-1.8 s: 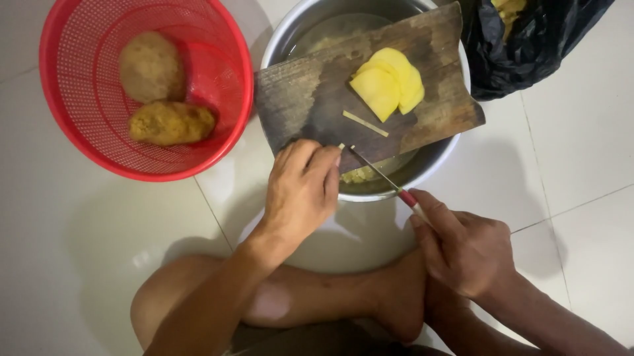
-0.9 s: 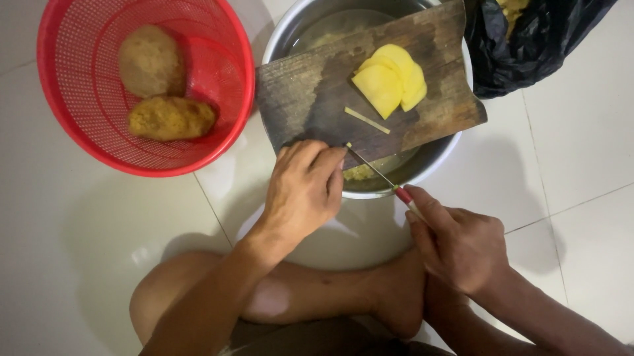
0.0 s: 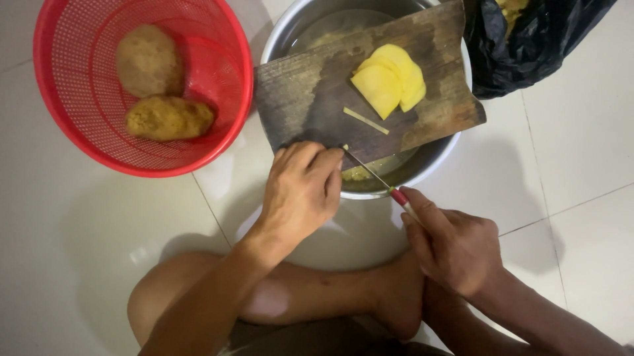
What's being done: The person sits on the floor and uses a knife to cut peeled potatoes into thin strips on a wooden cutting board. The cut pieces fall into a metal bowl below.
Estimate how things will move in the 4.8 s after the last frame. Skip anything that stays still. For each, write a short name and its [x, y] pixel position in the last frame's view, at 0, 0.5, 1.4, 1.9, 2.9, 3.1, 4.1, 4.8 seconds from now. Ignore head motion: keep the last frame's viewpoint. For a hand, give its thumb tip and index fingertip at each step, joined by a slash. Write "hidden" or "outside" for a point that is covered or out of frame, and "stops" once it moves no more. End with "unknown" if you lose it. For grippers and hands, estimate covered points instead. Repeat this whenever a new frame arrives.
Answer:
left hand: [332, 162]/[340, 159] [331, 165]/[338, 163] [331, 170]/[335, 165] [328, 170]/[335, 165] [325, 171]/[329, 173] [328, 169]/[329, 175] [328, 171]/[333, 176] [325, 174]/[329, 176]

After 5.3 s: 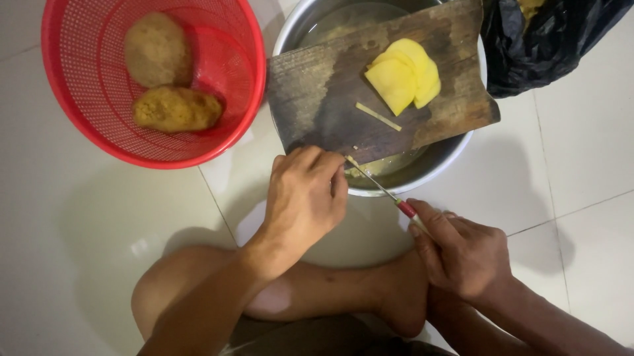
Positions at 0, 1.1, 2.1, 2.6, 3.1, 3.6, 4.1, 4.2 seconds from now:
left hand: [334, 171]/[337, 177] [336, 172]/[347, 162] [335, 170]/[347, 160] [334, 166]/[342, 168] [336, 168]/[341, 170] [335, 168]/[339, 168] stops

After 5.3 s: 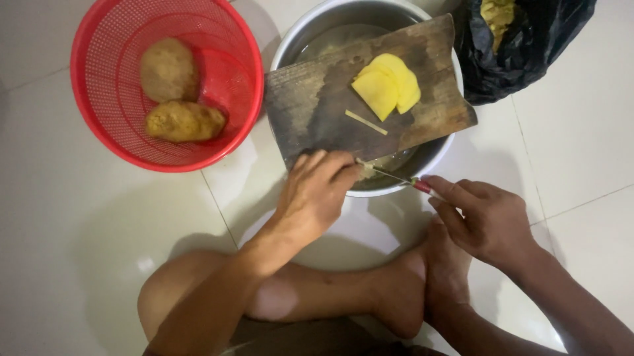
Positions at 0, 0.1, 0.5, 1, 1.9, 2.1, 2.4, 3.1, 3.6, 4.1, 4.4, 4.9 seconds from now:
red-handled knife: [406, 180] [411, 182] [413, 187] [419, 196] [406, 179] [413, 188] [399, 188] [419, 152] [407, 182] [401, 193] [407, 193] [402, 184]
thin potato strip: [366, 123] [366, 123] [366, 123] [366, 123] [366, 123] [366, 123] [366, 123] [366, 123] [352, 169] [351, 169] [349, 165] [356, 161]
left hand: [339, 182]/[361, 171] [337, 180]/[369, 172] [350, 178]/[346, 158] [363, 197]/[383, 182] [337, 173]/[346, 163] [335, 178]/[352, 170] [338, 176]/[348, 168] [333, 167]/[339, 155] [342, 174]/[346, 150] [342, 175]/[331, 183] [342, 176]/[335, 176] [335, 176]/[355, 161]
right hand: [440, 200]/[425, 178] [449, 201]/[432, 181] [450, 199]/[436, 188] [457, 217]/[443, 196] [434, 190]/[420, 180] [452, 203]/[434, 197] [462, 201]/[423, 189] [450, 165]/[439, 157] [435, 203]/[438, 190] [422, 205]/[428, 201] [422, 218]/[431, 204] [424, 219]/[422, 192]

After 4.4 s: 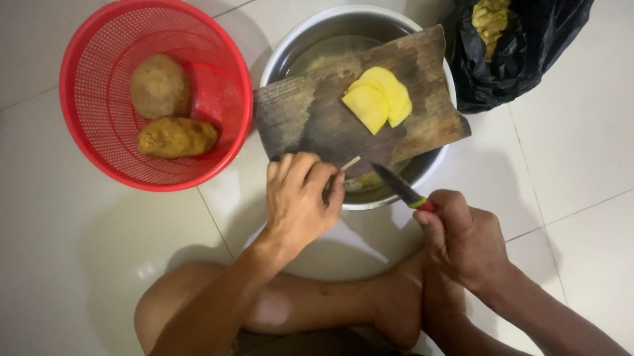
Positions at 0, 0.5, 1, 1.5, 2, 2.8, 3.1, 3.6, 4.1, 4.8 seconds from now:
red-handled knife: [406, 193] [401, 184] [389, 190] [388, 194] [386, 195] [381, 197] [380, 197] [381, 197] [378, 198] [373, 204]
left hand: [340, 176]/[333, 177] [333, 177]/[353, 161] [334, 178]/[354, 162] [335, 180]/[352, 166] [333, 181]/[348, 167] [335, 183]/[344, 175] [333, 184]/[344, 172] [334, 184]/[342, 173] [331, 184]/[339, 176] [325, 195]/[336, 180]
right hand: [421, 218]/[430, 204] [424, 219]/[421, 192] [418, 230]/[411, 197] [416, 229]/[410, 200] [414, 228]/[407, 200] [409, 229]/[402, 204] [408, 227]/[399, 201] [406, 227]/[399, 201] [402, 227]/[396, 202] [401, 234]/[395, 209]

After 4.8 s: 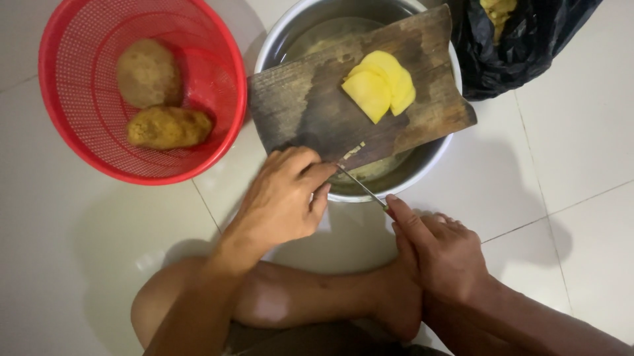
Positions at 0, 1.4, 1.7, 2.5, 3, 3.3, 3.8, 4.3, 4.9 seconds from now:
red-handled knife: [372, 195] [374, 195] [374, 190] [372, 197] [372, 197] [391, 188] [384, 180] [399, 182] [401, 178]
left hand: [323, 187]/[334, 170] [325, 173]/[328, 175] [325, 175]/[331, 172] [320, 178]/[325, 174] [315, 178]/[322, 181] [319, 174]/[320, 169] [335, 171]/[342, 173] [331, 183]/[348, 172] [326, 179]/[341, 173]
right hand: [402, 226]/[395, 200] [404, 219]/[393, 197] [405, 220]/[394, 194] [400, 225]/[392, 201] [401, 220]/[389, 200] [421, 224]/[408, 191] [424, 205]/[407, 181] [437, 204]/[415, 188] [439, 203]/[416, 185]

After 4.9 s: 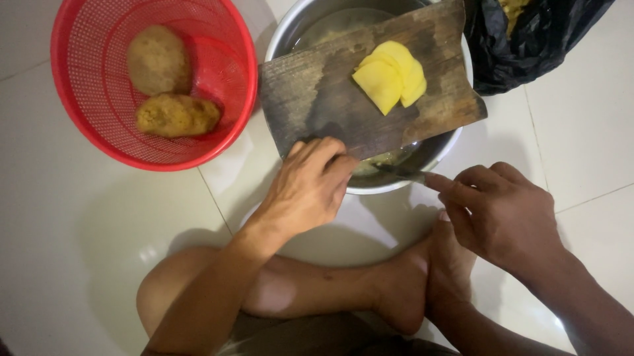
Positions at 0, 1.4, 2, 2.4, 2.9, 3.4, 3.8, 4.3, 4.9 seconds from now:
red-handled knife: [412, 175] [412, 181] [444, 109] [438, 117] [411, 153] [412, 156] [431, 151] [425, 174] [422, 154]
half-round potato slice: [377, 86] [377, 86] [377, 86] [369, 93] [348, 120] [350, 126] [340, 133] [339, 129] [348, 138]
half-round potato slice: hidden hidden hidden hidden hidden [359, 113] [367, 110] [367, 110] [376, 97]
left hand: [337, 174]/[352, 168] [352, 183]/[371, 165] [348, 173]/[358, 176] [339, 158]/[354, 147] [346, 154]/[343, 109] [344, 152]/[343, 116] [334, 170]/[340, 138] [363, 184]/[367, 181] [349, 158]/[343, 127]
right hand: [449, 200]/[427, 182] [456, 201]/[433, 188] [470, 141]/[464, 109] [466, 146]/[460, 118] [440, 176]/[422, 155] [443, 185]/[435, 159] [458, 177]/[447, 158] [462, 200]/[446, 193] [449, 188]/[444, 163]

